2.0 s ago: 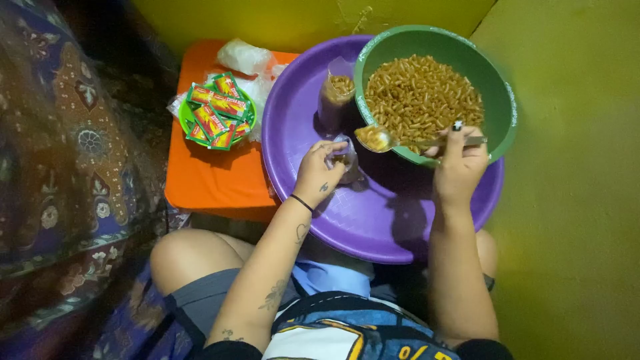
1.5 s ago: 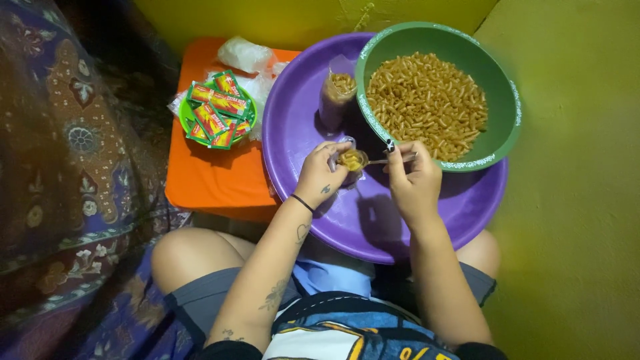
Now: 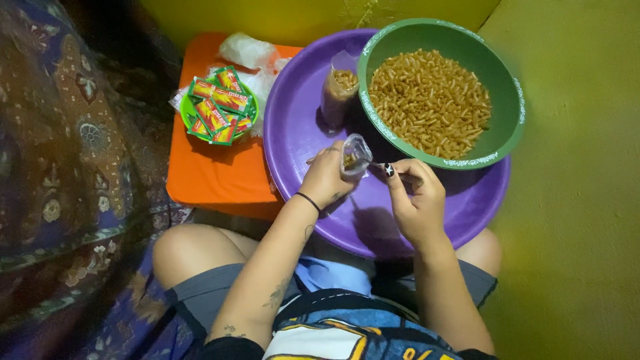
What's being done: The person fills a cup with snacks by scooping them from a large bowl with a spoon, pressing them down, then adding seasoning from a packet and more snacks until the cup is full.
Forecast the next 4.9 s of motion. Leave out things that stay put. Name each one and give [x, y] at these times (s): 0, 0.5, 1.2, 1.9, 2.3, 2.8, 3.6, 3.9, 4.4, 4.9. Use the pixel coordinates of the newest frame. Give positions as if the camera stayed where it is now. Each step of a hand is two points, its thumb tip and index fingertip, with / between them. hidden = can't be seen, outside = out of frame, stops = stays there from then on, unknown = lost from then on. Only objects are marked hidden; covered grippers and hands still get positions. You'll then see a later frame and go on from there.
metal spoon: [374, 165] [398, 143] [340, 177] [360, 212] [373, 220] [373, 154] [365, 169] [369, 165] [369, 170] [375, 169]
small clear plastic bag of snacks: [355, 158] [309, 131] [291, 129] [329, 149] [333, 152] [343, 160] [349, 158] [349, 157] [353, 161] [357, 160]
left hand: [356, 181]/[347, 150] [327, 138]/[302, 121] [307, 140]/[282, 118] [338, 165]/[322, 137] [335, 173]/[316, 136] [348, 177]/[336, 143] [353, 175]/[339, 141] [359, 172]/[342, 143] [351, 179]/[345, 144] [351, 182]/[349, 141]
right hand: [389, 170]/[388, 176] [436, 157]/[425, 152] [362, 173]/[353, 171] [387, 212]/[377, 208] [403, 215]/[395, 215] [396, 168]/[388, 160] [378, 176]/[376, 179] [382, 171]/[379, 174] [379, 176]/[377, 178] [387, 174]/[385, 177]

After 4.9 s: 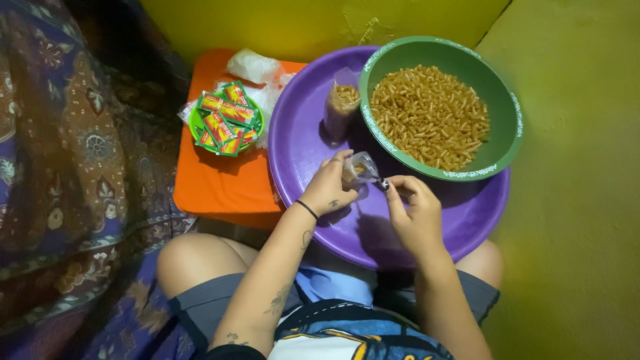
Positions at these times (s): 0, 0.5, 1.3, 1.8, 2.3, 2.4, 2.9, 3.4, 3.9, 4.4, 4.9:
metal spoon: [376, 180] [381, 176] [378, 177] [381, 172] [381, 174] [376, 177] [372, 184] [442, 149] [425, 150] [428, 148] [417, 153]
left hand: [352, 193]/[351, 153] [348, 195]/[356, 157] [366, 186]/[354, 167] [360, 187]/[355, 167] [363, 189]/[358, 166] [363, 191]/[356, 164] [363, 197]/[356, 164] [356, 190]/[350, 155] [357, 186]/[345, 154] [360, 194]/[341, 148] [360, 193]/[342, 147]
right hand: [388, 185]/[386, 189] [394, 183]/[390, 186] [394, 184]/[390, 187] [396, 181]/[391, 183] [395, 182]/[390, 185] [389, 185]/[386, 187] [382, 190]/[381, 191] [451, 156]/[448, 146] [440, 151]/[431, 149] [461, 143]/[446, 150] [453, 154]/[442, 161]

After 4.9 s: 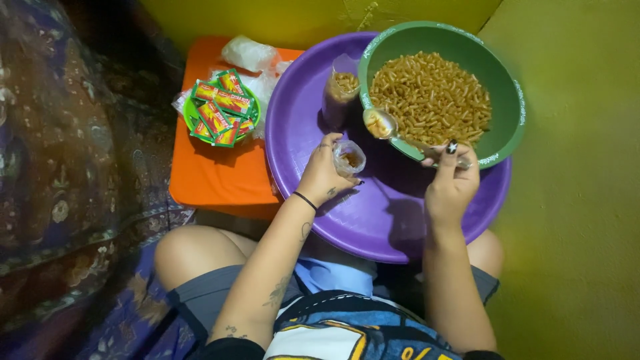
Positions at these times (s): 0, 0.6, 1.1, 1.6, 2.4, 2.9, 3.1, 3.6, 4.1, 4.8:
metal spoon: [415, 143] [369, 167] [375, 164] [382, 161] stops
left hand: [357, 184]/[339, 138] [351, 186]/[340, 137] [351, 188]/[342, 138] [348, 181]/[345, 143] [353, 178]/[343, 139] [345, 178]/[345, 140] [351, 184]/[348, 141] [347, 187]/[352, 145] [350, 180]/[349, 153] [359, 178]/[349, 155]
right hand: [452, 144]/[441, 151] [382, 173]/[383, 175] [387, 169]/[389, 174] [394, 167]/[393, 170] [393, 168]/[389, 171] [393, 169]/[391, 171] [390, 171]/[388, 172] [393, 169]/[389, 170] [395, 169]/[389, 172] [398, 168]/[390, 170]

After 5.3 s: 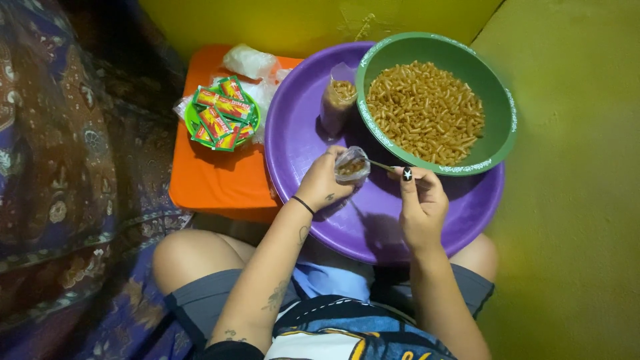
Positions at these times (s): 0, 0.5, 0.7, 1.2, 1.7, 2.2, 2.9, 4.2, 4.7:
metal spoon: [386, 167] [386, 168] [382, 168] [382, 170] [381, 170] [371, 172] [389, 159] [438, 144] [384, 167]
right hand: [404, 174]/[399, 176] [399, 174]/[394, 177] [396, 174]/[390, 177] [399, 175]/[392, 177] [395, 174]/[389, 178] [382, 178]/[380, 181] [408, 169]/[402, 165] [482, 134]/[457, 146] [416, 155]/[399, 167]

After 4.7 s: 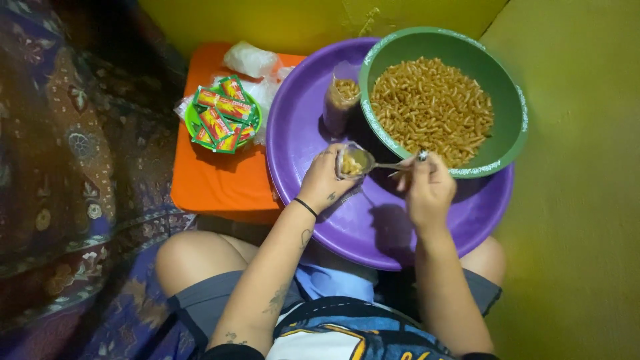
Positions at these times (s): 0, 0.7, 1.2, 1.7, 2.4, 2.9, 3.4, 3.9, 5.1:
metal spoon: [388, 166] [372, 168] [367, 169] [369, 171] [380, 168] [377, 169] [371, 172] [436, 134] [439, 141]
right hand: [421, 155]/[404, 167] [384, 173]/[375, 170] [378, 175]/[373, 175] [378, 176]/[375, 179] [395, 174]/[389, 178] [388, 173]/[382, 176] [381, 177]/[377, 179] [449, 146]/[445, 140] [479, 131]/[458, 141]

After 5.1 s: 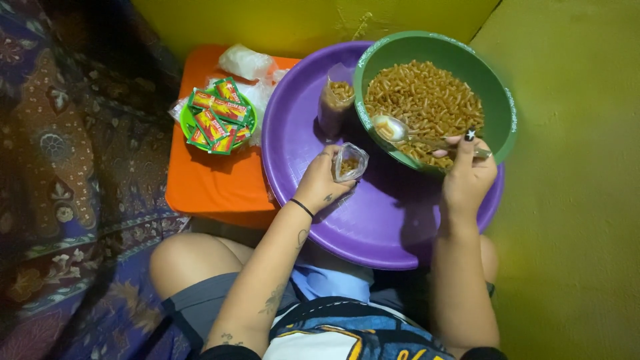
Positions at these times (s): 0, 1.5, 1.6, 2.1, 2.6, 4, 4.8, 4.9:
metal spoon: [432, 142] [424, 137] [426, 137] [414, 145] [386, 168] [376, 156] stops
left hand: [354, 184]/[342, 153] [360, 190]/[324, 140] [356, 191]/[326, 142] [357, 187]/[341, 147] stops
right hand: [471, 132]/[450, 141] [460, 131]/[446, 134] [462, 131]/[450, 134] [454, 140]/[440, 144] [403, 177]/[394, 172] [376, 159]/[372, 160] [382, 158]/[382, 159] [379, 158]/[382, 157]

